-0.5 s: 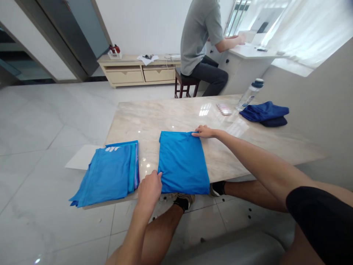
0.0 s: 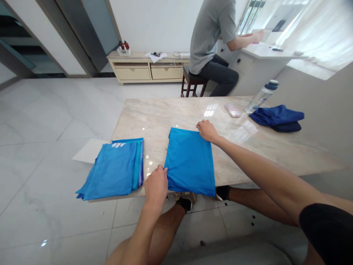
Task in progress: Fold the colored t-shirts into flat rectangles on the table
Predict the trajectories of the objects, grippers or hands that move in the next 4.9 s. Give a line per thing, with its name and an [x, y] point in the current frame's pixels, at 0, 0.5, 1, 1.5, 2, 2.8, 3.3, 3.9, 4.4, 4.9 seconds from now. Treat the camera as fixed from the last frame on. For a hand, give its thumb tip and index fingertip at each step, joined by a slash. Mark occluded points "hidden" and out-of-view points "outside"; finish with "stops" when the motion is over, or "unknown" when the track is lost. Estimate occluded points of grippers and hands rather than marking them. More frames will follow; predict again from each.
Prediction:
left hand: [165, 169]/[162, 173] [163, 175]/[161, 180] [180, 180]/[176, 166] [180, 177]/[174, 165] [177, 178]/[172, 167] [175, 172]/[171, 173] [180, 175]/[180, 173] [177, 175]/[177, 176] [173, 174]/[172, 183] [168, 182]/[164, 190]
right hand: [197, 127]/[196, 128] [180, 126]/[180, 127] [174, 139]/[171, 133] [208, 131]/[208, 134] [196, 138]/[194, 130] [177, 131]/[174, 130] [173, 132]/[173, 131] [174, 134]/[175, 133] [172, 138]/[172, 139] [169, 133]/[168, 128]

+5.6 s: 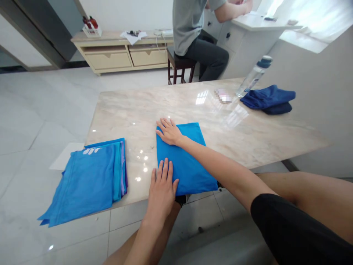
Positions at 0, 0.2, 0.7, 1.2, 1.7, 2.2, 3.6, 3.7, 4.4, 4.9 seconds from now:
plain azure t-shirt: [184, 160] [185, 159] [185, 159] [185, 158] [190, 161] [234, 174] [201, 159] [201, 159] [207, 160] [203, 162]
left hand: [173, 177]/[172, 163] [161, 178]/[162, 177] [151, 177]/[152, 178] [168, 146]/[161, 154] [176, 158]/[167, 160] [193, 166]/[169, 160] [180, 158]/[175, 167] [181, 156]/[175, 165] [198, 154]/[196, 145] [184, 158]/[179, 148]
right hand: [158, 130]/[159, 120] [187, 131]/[185, 121] [224, 188]/[213, 180] [201, 143]/[203, 142] [207, 152]/[213, 157] [310, 150]/[276, 154] [221, 150]/[224, 156] [220, 149]/[224, 154] [219, 158]/[211, 148] [224, 164]/[221, 150]

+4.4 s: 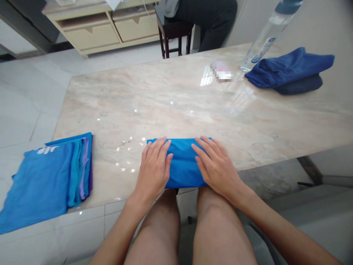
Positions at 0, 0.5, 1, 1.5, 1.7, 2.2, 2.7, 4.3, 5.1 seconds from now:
plain azure t-shirt: [181, 163] [181, 163] [181, 164] [202, 140] [201, 140] [237, 133] [274, 121] hidden [287, 134]
left hand: [170, 155]/[171, 143] [156, 159]/[154, 145] [150, 171]/[149, 170] [176, 151]/[172, 147] [183, 147]/[180, 142] [232, 152]/[226, 147] [256, 173]/[235, 162] [1, 243]/[10, 238] unknown
right hand: [197, 160]/[189, 146] [206, 167]/[205, 148] [206, 171]/[217, 182] [234, 123]/[232, 121] [220, 137]/[218, 141] [249, 125]/[248, 124] [267, 132]/[269, 120] unknown

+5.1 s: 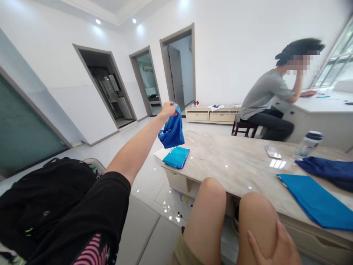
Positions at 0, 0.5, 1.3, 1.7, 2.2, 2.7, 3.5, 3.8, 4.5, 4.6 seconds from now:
blue Yantai Marathon t-shirt: [173, 130] [209, 149] [216, 135] [238, 162] [229, 144] [230, 149] [233, 161] [229, 162] [231, 172] [232, 172]
left hand: [179, 107]/[176, 106] [217, 80]/[213, 80] [159, 81]/[158, 87] [244, 135]/[233, 114] [243, 115]/[237, 116] [202, 117]/[197, 111] [197, 127]/[194, 124] [189, 136]/[190, 135] [186, 141]/[186, 143] [187, 142]/[186, 144]
right hand: [255, 240]/[265, 217] [201, 175]/[216, 157] [346, 114]/[337, 118] [266, 120]/[263, 118] [229, 170]/[235, 156] [319, 104]/[300, 103] [326, 110]/[311, 113] unknown

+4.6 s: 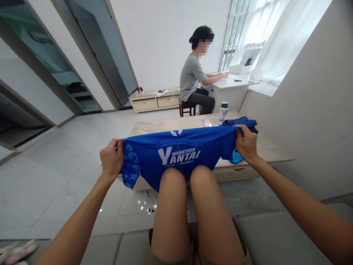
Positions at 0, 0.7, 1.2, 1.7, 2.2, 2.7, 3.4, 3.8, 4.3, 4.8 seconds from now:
blue Yantai Marathon t-shirt: [179, 156] [181, 166] [180, 165] [181, 164] [181, 161] [180, 160] [177, 158] [177, 159] [180, 155] [180, 155]
left hand: [122, 143]/[124, 145] [148, 145]/[148, 147] [164, 154]/[166, 154] [165, 147]/[163, 142] [164, 139]/[161, 136] [164, 136]/[162, 133] [163, 161]/[161, 154] [159, 158]/[157, 152] [159, 144]/[158, 140] [164, 146]/[164, 141]
right hand: [236, 130]/[229, 130] [207, 140]/[208, 142] [192, 153]/[190, 152] [188, 144]/[190, 140] [185, 136]/[188, 133] [184, 133]/[186, 129] [190, 160]/[190, 152] [191, 155]/[190, 150] [189, 145]/[190, 139] [189, 147]/[188, 141]

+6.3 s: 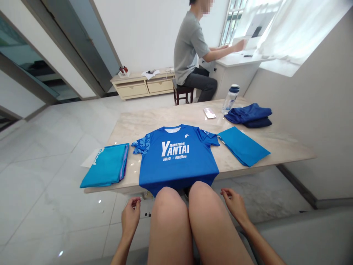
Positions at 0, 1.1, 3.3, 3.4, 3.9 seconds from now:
left hand: [142, 196]/[141, 198] [161, 151]/[158, 144] [157, 159]/[157, 152] stops
right hand: [221, 189]/[219, 190] [194, 150]/[196, 139] [218, 137]/[218, 141] unknown

